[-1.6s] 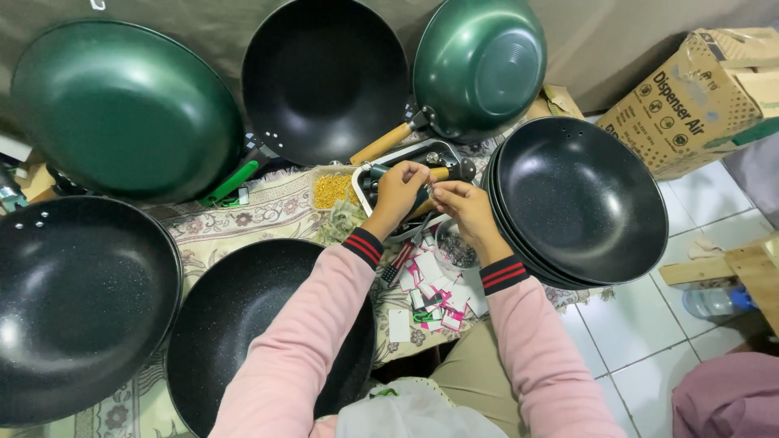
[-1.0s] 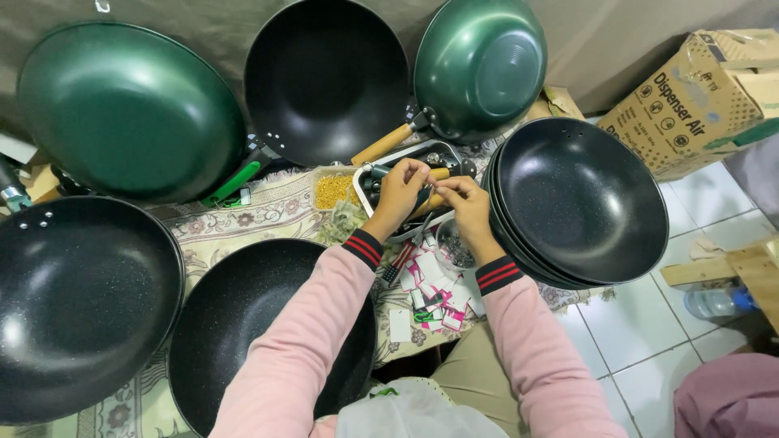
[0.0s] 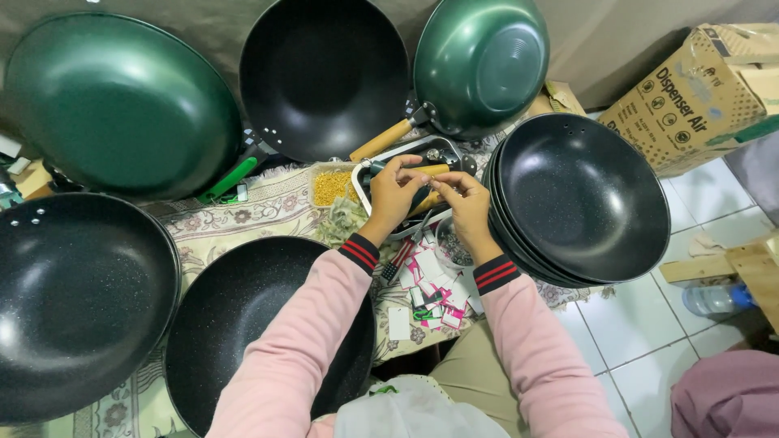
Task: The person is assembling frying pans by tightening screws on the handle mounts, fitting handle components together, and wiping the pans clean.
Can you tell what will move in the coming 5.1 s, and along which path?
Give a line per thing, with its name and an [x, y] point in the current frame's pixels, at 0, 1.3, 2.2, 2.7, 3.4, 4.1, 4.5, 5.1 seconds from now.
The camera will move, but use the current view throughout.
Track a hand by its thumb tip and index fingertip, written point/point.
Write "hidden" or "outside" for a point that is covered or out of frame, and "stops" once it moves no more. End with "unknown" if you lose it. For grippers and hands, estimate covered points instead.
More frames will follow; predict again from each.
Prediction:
left hand: [428, 179]/[422, 160] [423, 183]/[416, 169] [426, 184]/[423, 180] [425, 186]/[424, 182] [429, 182]/[431, 181] [429, 186]/[428, 182] [426, 185]/[415, 172] [429, 187]/[425, 177]

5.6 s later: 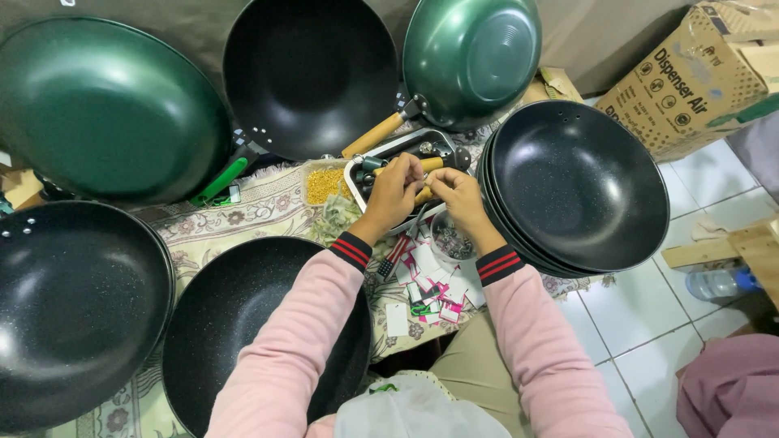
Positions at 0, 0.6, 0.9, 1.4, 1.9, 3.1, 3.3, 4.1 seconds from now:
green wok with black speckled interior and black handle: [267, 333] [267, 333] [267, 333] [267, 333] [264, 342] [256, 351] stops
pale green patterned cloth: [333, 219] [333, 219] [333, 219] [333, 219] [333, 219] [355, 255] [358, 254] [341, 207]
pink and white tag on a gold chain: hidden hidden hidden [421, 182] [395, 224] [296, 237] stops
left hand: [424, 184]/[420, 176] [422, 183]/[422, 177] [422, 182]/[418, 169] [421, 175]/[411, 165] [375, 242]/[359, 227] [344, 252]/[333, 244] stops
right hand: [426, 181]/[426, 181] [428, 182]/[427, 182] [431, 179]/[429, 179] [427, 172]/[426, 174] [439, 178]/[434, 177] [358, 263]/[368, 250] [373, 247]/[368, 234] [344, 219]/[352, 202]

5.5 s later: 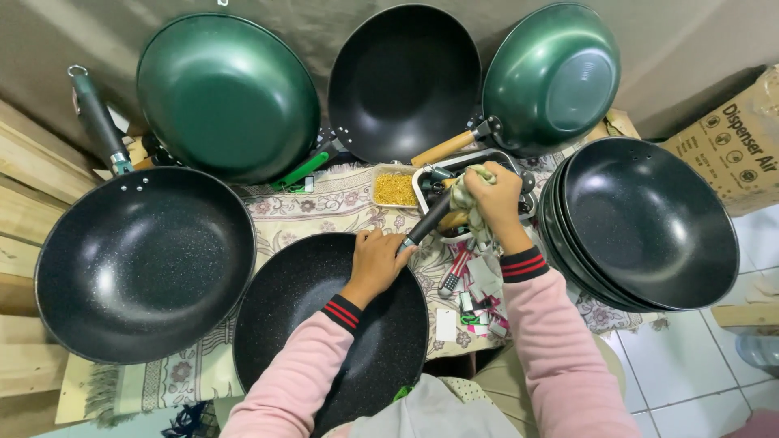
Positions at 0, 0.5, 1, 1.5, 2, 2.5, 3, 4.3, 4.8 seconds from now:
green wok with black speckled interior and black handle: [331, 324] [334, 322] [333, 324] [338, 315] [354, 293] [364, 273] stops
pale green patterned cloth: [469, 203] [398, 229] [463, 193] [411, 212] [441, 201] [428, 210] [456, 261] [333, 320] [339, 205]
left hand: [417, 248]/[404, 241] [405, 251]/[395, 249] [417, 249]/[403, 242] [419, 237]/[406, 238] [384, 231]/[377, 201] [331, 234]/[314, 196] [306, 240]/[300, 205] [301, 232]/[296, 209] [299, 231]/[295, 209]
right hand: [467, 173]/[478, 188] [381, 230]/[400, 230] [452, 161]/[464, 168] [400, 215]/[418, 207] [431, 204]/[451, 200] [420, 220]/[430, 206] [420, 271]/[421, 265] [334, 325]/[327, 326] [357, 216]/[360, 184]

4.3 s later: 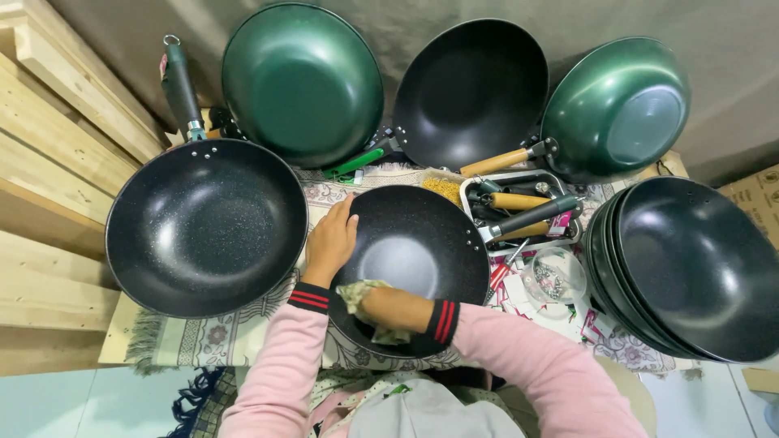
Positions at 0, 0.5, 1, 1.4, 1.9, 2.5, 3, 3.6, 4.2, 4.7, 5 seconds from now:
pale green patterned cloth: [369, 308] [390, 198] [351, 301] [431, 288] [361, 259] [424, 283] [355, 276] [409, 225] [381, 328] [498, 227] [561, 209]
left hand: [354, 218]/[351, 195] [352, 216]/[350, 195] [355, 214]/[351, 193] [353, 214]/[352, 193] [354, 217]/[351, 194] [354, 215]/[352, 194] [353, 214]/[350, 193] [355, 212]/[350, 195] [354, 215]/[339, 201] [354, 214]/[338, 208] [353, 214]/[338, 210]
right hand: [367, 313]/[359, 313] [404, 211]/[414, 180] [355, 304]/[335, 258] [449, 282]/[422, 277] [363, 241]/[348, 225] [441, 278]/[424, 255] [356, 258]/[350, 258] [418, 225]/[412, 220] [392, 343]/[378, 326] [503, 235]/[502, 216] [553, 211]/[579, 210]

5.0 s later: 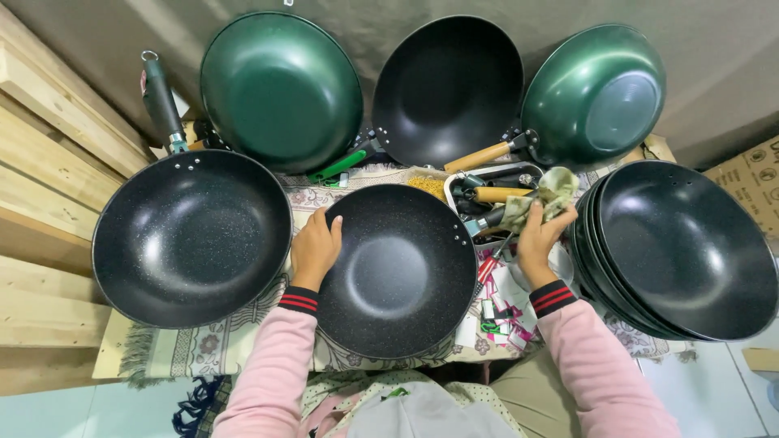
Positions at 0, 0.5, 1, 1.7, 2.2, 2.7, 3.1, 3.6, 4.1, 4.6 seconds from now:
green wok with black speckled interior and black handle: [393, 270] [398, 277] [420, 254] [379, 230] [372, 236] [372, 229] [374, 229] [366, 223] [372, 224] [376, 226]
pale green patterned cloth: [544, 198] [503, 195] [466, 137] [435, 137] [390, 188] [416, 159] [424, 149] [365, 211] [415, 161] [423, 154]
left hand: [338, 215]/[323, 212] [352, 224]/[349, 216] [413, 239]/[432, 230] [353, 208]/[368, 203] [347, 208]/[366, 203] [336, 211]/[355, 206] [335, 215]/[354, 210] [335, 203]/[346, 172] [341, 207]/[350, 169] [348, 212]/[358, 172]
right hand: [536, 201]/[561, 198] [513, 198]/[517, 178] [449, 135]/[472, 127] [419, 120]/[432, 121] [398, 163]/[397, 140] [415, 147]/[415, 148] [421, 141]/[420, 151] [367, 201]/[362, 170] [420, 150]/[418, 142] [424, 157]/[415, 152]

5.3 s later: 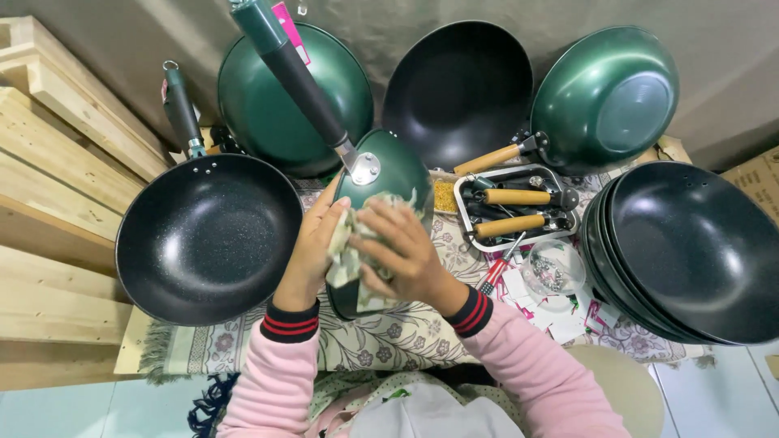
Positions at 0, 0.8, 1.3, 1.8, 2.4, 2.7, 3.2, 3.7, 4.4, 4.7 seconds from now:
green wok with black speckled interior and black handle: [379, 219] [374, 228] [375, 241] [378, 234] [382, 225] [382, 219] [385, 230] [386, 251] [410, 234] [411, 232]
pale green patterned cloth: [363, 247] [435, 198] [395, 187] [435, 229] [409, 232] [376, 287] [433, 266] [400, 184] [450, 259] [445, 238]
left hand: [342, 201]/[350, 170] [339, 210]/[342, 177] [348, 229]/[365, 206] [341, 236]/[356, 225] [353, 212]/[370, 200] [356, 208]/[371, 197] [350, 218]/[365, 200] [361, 256]/[376, 239] [408, 261]/[341, 181] [409, 247]/[366, 158]
right hand: [359, 260]/[346, 239] [432, 212]/[425, 194] [399, 183]/[386, 159] [437, 206]/[425, 212] [412, 228]/[404, 207] [373, 306]/[368, 276] [434, 234]/[430, 225] [400, 183]/[400, 166] [440, 227]/[427, 227] [429, 252]/[447, 210]

